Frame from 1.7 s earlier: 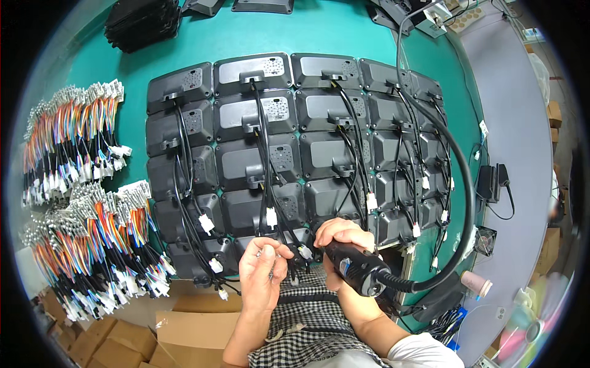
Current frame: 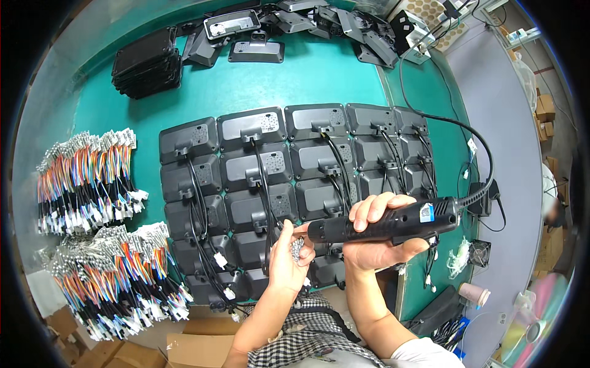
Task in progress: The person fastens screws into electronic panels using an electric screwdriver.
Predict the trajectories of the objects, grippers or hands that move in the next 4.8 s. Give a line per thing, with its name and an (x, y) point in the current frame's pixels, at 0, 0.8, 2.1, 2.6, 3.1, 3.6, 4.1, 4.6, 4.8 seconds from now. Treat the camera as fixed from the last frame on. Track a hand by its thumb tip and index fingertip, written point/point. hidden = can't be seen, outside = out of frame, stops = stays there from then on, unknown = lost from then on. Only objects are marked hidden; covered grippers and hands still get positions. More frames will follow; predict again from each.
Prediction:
black electric screwdriver: (383, 224) (342, 163) (376, 210) (377, 212) (355, 221) (339, 237) (365, 194) (369, 174) (370, 158)
handful of small silver screws: (296, 247) (268, 255) (272, 241) (280, 243) (285, 269) (265, 267) (265, 242) (266, 218) (272, 210)
left hand: (285, 222)/(307, 227) (267, 229)/(275, 224) (283, 228)/(290, 226) (282, 223)/(293, 229) (283, 247)/(296, 243) (261, 243)/(270, 241) (266, 214)/(273, 216) (272, 191)/(282, 198) (274, 183)/(287, 194)
right hand: (428, 252)/(394, 201) (340, 176)/(339, 150) (436, 232)/(396, 185) (431, 232)/(393, 187) (357, 249)/(355, 201) (325, 263)/(335, 215) (393, 212)/(368, 175) (438, 205)/(390, 148) (429, 179)/(384, 136)

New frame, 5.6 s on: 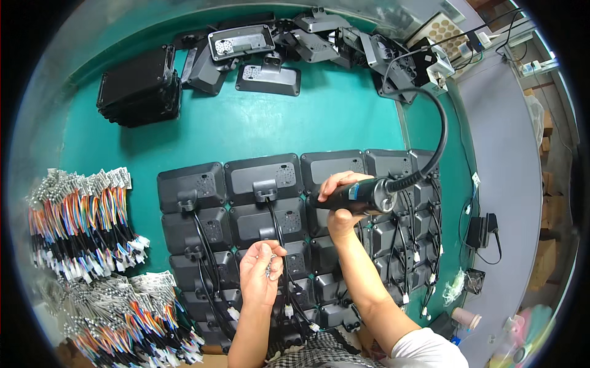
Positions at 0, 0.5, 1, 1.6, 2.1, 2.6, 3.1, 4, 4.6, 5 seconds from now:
black electric screwdriver: (352, 197) (383, 198) (397, 236) (373, 241) (357, 252) (402, 224) (397, 211) (369, 131) (342, 128) (354, 122)
handful of small silver screws: (268, 270) (278, 265) (292, 271) (265, 288) (267, 283) (281, 256) (280, 246) (228, 218) (248, 232) (260, 235)
left hand: (263, 244)/(273, 244) (271, 240)/(294, 242) (291, 244)/(312, 256) (267, 262)/(279, 259) (267, 258)/(278, 258) (287, 232)/(294, 234) (284, 219)/(295, 228) (220, 200)/(230, 194) (242, 208)/(255, 209) (262, 211)/(268, 205)
right hand: (335, 218)/(346, 178) (412, 214)/(384, 175) (449, 249)/(412, 213) (374, 268)/(373, 221) (353, 279)/(357, 230) (454, 247)/(419, 201) (452, 236)/(413, 187) (378, 145)/(366, 118) (332, 139)/(331, 121) (364, 126)/(351, 115)

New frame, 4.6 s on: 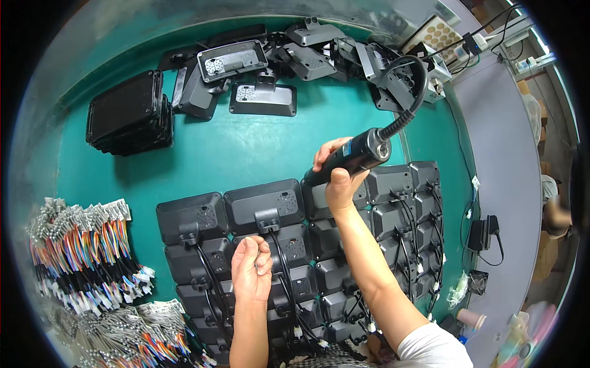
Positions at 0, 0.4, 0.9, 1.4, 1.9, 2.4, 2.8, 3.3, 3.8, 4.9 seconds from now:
black electric screwdriver: (347, 159) (359, 151) (396, 215) (395, 214) (365, 220) (361, 214) (362, 207) (394, 212) (381, 169) (341, 144)
handful of small silver screws: (255, 262) (267, 265) (280, 262) (271, 263) (262, 268) (262, 271) (268, 273) (277, 260) (255, 239) (251, 213)
left hand: (248, 239)/(260, 239) (268, 242)/(273, 235) (286, 240)/(291, 239) (260, 238)/(287, 244) (253, 248)/(263, 248) (267, 251)/(268, 247) (270, 247)/(273, 244) (282, 235)/(287, 237) (244, 212)/(269, 221) (245, 189)/(263, 190)
right hand: (338, 174)/(334, 149) (370, 158)/(355, 141) (452, 227)/(407, 191) (422, 235)/(395, 192) (358, 246)/(363, 199) (357, 240)/(359, 194) (359, 228)/(354, 188) (448, 228)/(407, 188) (404, 184)/(378, 148) (339, 155)/(327, 138)

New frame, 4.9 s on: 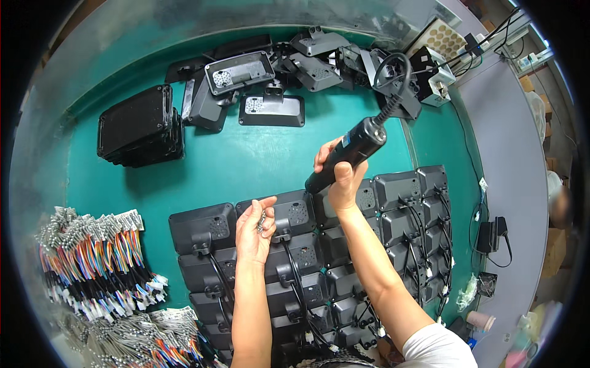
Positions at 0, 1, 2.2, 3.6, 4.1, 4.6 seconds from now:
black electric screwdriver: (347, 155) (404, 203) (397, 221) (392, 229) (370, 224) (358, 241)
handful of small silver screws: (261, 223) (284, 256) (287, 259) (294, 257) (259, 228) (261, 229)
left hand: (254, 200)/(272, 200) (289, 230)/(293, 228) (296, 235)/(303, 237) (292, 235)/(304, 241) (255, 208)/(263, 204) (261, 204)/(270, 204)
right hand: (344, 167)/(333, 148) (454, 216)/(409, 179) (448, 236)/(407, 198) (437, 249)/(400, 207) (374, 249)/(368, 203) (347, 272)/(352, 219)

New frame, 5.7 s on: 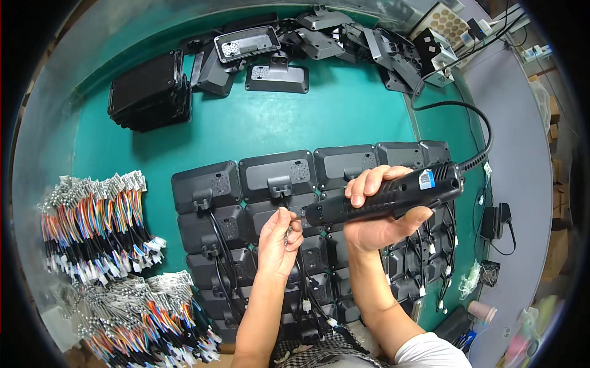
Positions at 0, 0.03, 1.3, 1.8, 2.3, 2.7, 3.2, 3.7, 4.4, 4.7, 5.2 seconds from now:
black electric screwdriver: (383, 198) (383, 198) (369, 179) (369, 180) (369, 181) (362, 187) (363, 165) (390, 232) (384, 234) (377, 246) (381, 225)
handful of small silver screws: (287, 235) (287, 235) (269, 231) (270, 230) (270, 231) (273, 229) (274, 231) (279, 252) (265, 225) (271, 228) (268, 232)
left hand: (280, 208)/(292, 216) (280, 208)/(293, 216) (269, 208)/(278, 207) (269, 207)/(279, 207) (269, 207)/(279, 208) (269, 207)/(280, 209) (275, 207)/(283, 207) (285, 227)/(294, 232) (261, 206)/(272, 204) (265, 205)/(277, 207) (269, 211)/(280, 208)
right hand: (436, 217)/(392, 173) (436, 218)/(391, 174) (370, 196)/(365, 163) (372, 201)/(365, 164) (374, 201)/(369, 163) (353, 212)/(355, 170) (374, 181)/(355, 156) (443, 258)/(405, 206) (386, 257)/(382, 214) (374, 272)/(375, 223) (386, 249)/(378, 211)

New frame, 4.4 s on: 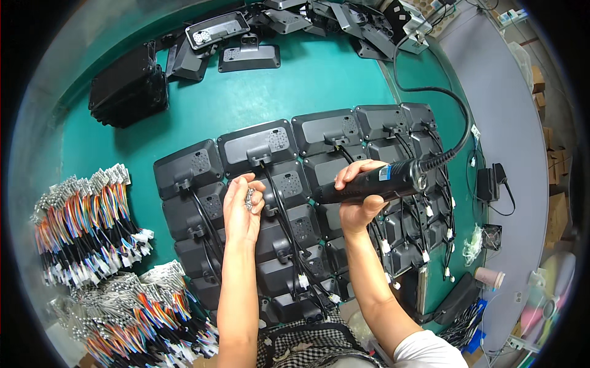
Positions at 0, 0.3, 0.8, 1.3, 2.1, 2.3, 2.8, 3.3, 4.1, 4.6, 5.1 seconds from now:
black electric screwdriver: (371, 183) (365, 198) (366, 175) (384, 211) (384, 220) (391, 211) (364, 195) (352, 182) (386, 221) (393, 240) (374, 245)
handful of small silver screws: (249, 199) (256, 201) (252, 205) (275, 253) (281, 247) (268, 253) (270, 247) (260, 242) (269, 256) (282, 275) (263, 244)
left hand: (242, 179)/(253, 177) (247, 178)/(259, 178) (251, 182)/(262, 179) (281, 227)/(286, 232) (277, 221)/(291, 231) (251, 225)/(282, 236) (261, 228)/(270, 226) (267, 228)/(273, 225) (275, 238)/(280, 234) (283, 247)/(298, 250) (255, 227)/(264, 223)
right hand: (377, 205)/(366, 165) (367, 224)/(360, 176) (376, 198)/(362, 165) (440, 229)/(396, 184) (436, 251)/(396, 195) (418, 243)/(387, 186) (358, 218)/(354, 177) (351, 207)/(339, 173) (439, 240)/(395, 195) (443, 258)/(402, 215) (378, 273)/(374, 223)

